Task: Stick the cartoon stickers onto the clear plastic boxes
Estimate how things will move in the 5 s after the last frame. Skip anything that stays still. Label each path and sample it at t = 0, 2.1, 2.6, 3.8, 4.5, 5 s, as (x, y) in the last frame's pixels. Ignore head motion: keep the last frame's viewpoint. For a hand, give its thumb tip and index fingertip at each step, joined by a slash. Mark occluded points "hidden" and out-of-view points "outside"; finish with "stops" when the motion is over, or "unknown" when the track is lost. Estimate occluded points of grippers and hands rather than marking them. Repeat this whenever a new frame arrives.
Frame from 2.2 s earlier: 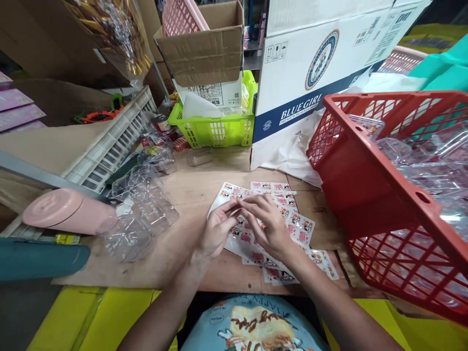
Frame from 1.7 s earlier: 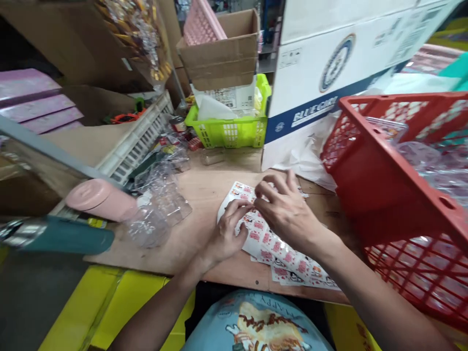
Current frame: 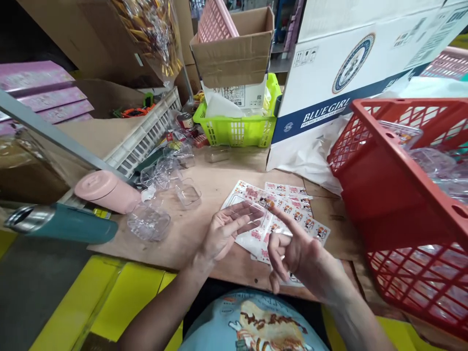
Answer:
white sheet of cartoon stickers: (249, 219) (244, 209) (239, 207) (248, 233) (247, 216) (255, 235)
pink cartoon sticker: hidden hidden hidden (253, 195) (271, 184) (250, 197)
left hand: (251, 219)/(252, 205) (240, 193)/(237, 191) (234, 194)/(229, 186) (245, 200)/(246, 200) (242, 198)/(243, 194) (238, 184)/(262, 196)

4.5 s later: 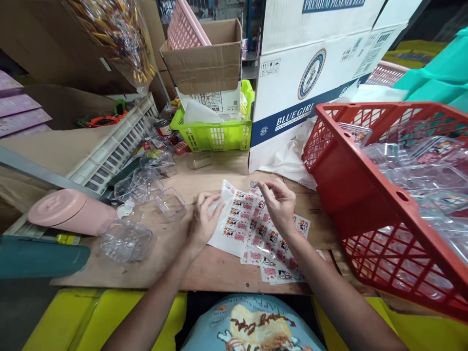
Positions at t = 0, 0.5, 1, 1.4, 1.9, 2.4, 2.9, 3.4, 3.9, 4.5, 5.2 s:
white sheet of cartoon stickers: (233, 219) (240, 234) (180, 160) stops
clear plastic box: (171, 205) (171, 205) (171, 205) (167, 203) (226, 205) (240, 212) (240, 213) (236, 211) (236, 212) (235, 212) (241, 214)
pink cartoon sticker: (253, 185) (233, 200) (237, 199) (238, 202) (235, 194) (246, 214) (243, 215) stops
left hand: (227, 201)/(228, 197) (220, 188)/(245, 198) (234, 217)/(246, 194) (189, 211)/(184, 214) (241, 219)/(242, 212) (244, 220)/(242, 211) (248, 223)/(250, 213) (246, 224)/(249, 212) (246, 224)/(247, 214) (223, 202)/(231, 199) (224, 206)/(235, 205)
right hand: (260, 184)/(257, 189) (245, 215)/(232, 206) (246, 208)/(240, 208) (254, 208)/(254, 210) (242, 194)/(241, 193) (262, 218)/(260, 225) (258, 219)/(258, 226) (256, 217)/(257, 225) (253, 218)/(254, 226) (242, 269)/(229, 260) (255, 220)/(257, 225)

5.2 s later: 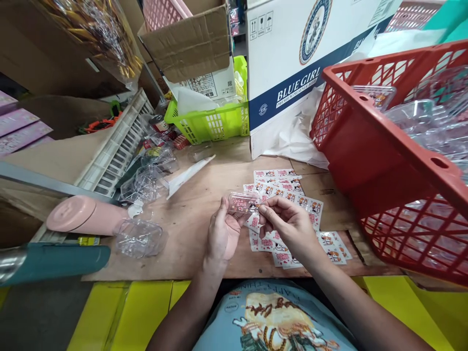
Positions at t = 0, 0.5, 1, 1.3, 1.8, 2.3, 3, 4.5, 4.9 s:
white sheet of cartoon stickers: (189, 175) (189, 175) (189, 175) (189, 175) (189, 175) (202, 153) (243, 237) hidden (228, 193)
clear plastic box: (244, 205) (244, 205) (244, 205) (245, 205) (267, 205) hidden hidden hidden hidden
left hand: (227, 198)/(238, 196) (226, 196)/(239, 195) (227, 197)/(239, 195) (231, 199)/(242, 198) (256, 218)/(267, 214) (191, 160)/(201, 158) (243, 198)/(245, 197) unknown
right hand: (260, 209)/(263, 215) (257, 205)/(260, 212) (254, 204)/(260, 212) (255, 206)/(262, 216) (269, 214)/(270, 188) unknown

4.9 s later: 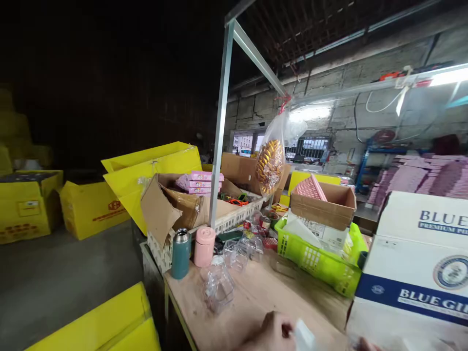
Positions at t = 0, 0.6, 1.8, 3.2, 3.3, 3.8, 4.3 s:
white sheet of cartoon stickers: (303, 335) (294, 259) stops
clear plastic box: (216, 292) (216, 292) (215, 282) (322, 350) stops
clear plastic box: (222, 284) (222, 284) (223, 282) (308, 326) stops
pink cartoon sticker: hidden (323, 340) (265, 279) outside outside outside outside
left hand: (304, 346)/(300, 329) outside/(332, 348) (235, 285)/(226, 289) outside outside outside outside

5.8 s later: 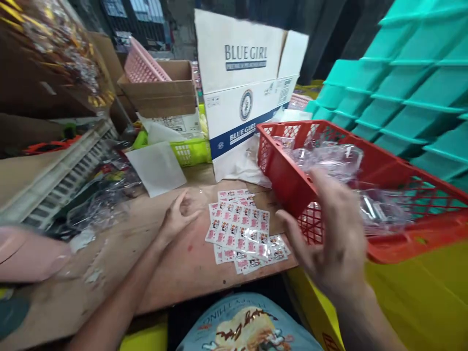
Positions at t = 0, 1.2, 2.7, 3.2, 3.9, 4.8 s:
white sheet of cartoon stickers: (156, 169) (155, 167) (240, 214) (222, 205) (208, 199) (208, 199)
clear plastic box: (189, 204) (176, 217) (176, 217) (176, 217) (181, 224) (207, 215)
pink cartoon sticker: hidden hidden (238, 191) (225, 195) (214, 191) (212, 216)
left hand: (198, 210)/(187, 190) (148, 163)/(146, 159) (221, 214)/(226, 217) (227, 195)/(233, 194) (196, 229)/(196, 208) (212, 221)/(210, 214)
right hand: (283, 205)/(303, 166) (209, 210)/(207, 209) (244, 188)/(242, 193) (238, 201)/(234, 195) (211, 224)/(215, 191) (224, 214)/(223, 224)

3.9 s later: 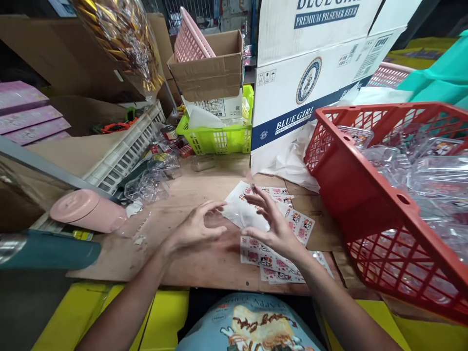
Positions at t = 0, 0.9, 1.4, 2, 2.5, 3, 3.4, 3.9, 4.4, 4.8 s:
white sheet of cartoon stickers: (245, 207) (245, 207) (245, 207) (245, 207) (245, 207) (256, 209) (251, 223) (254, 220) (232, 218) (232, 218)
clear plastic box: (213, 216) (241, 216) (240, 215) (239, 219) (250, 218) hidden hidden hidden hidden hidden
pink cartoon sticker: (252, 190) (247, 219) (243, 218) (242, 220) (254, 224) hidden hidden hidden hidden hidden
pink cartoon sticker: hidden hidden hidden hidden hidden hidden (255, 194) (249, 201) (253, 202) (276, 191)
left hand: (227, 226)/(228, 203) (246, 225)/(244, 216) (246, 226)/(248, 216) (236, 218)/(242, 217) (242, 223)/(245, 220) (244, 199)/(239, 193) (239, 208)/(240, 209) (245, 213)/(249, 208) (248, 195)/(257, 201) (222, 172)/(214, 158)
right hand: (244, 227)/(253, 190) (262, 221)/(259, 231) (254, 220)/(252, 230) (249, 219)/(250, 230) (254, 229)/(268, 199) unknown

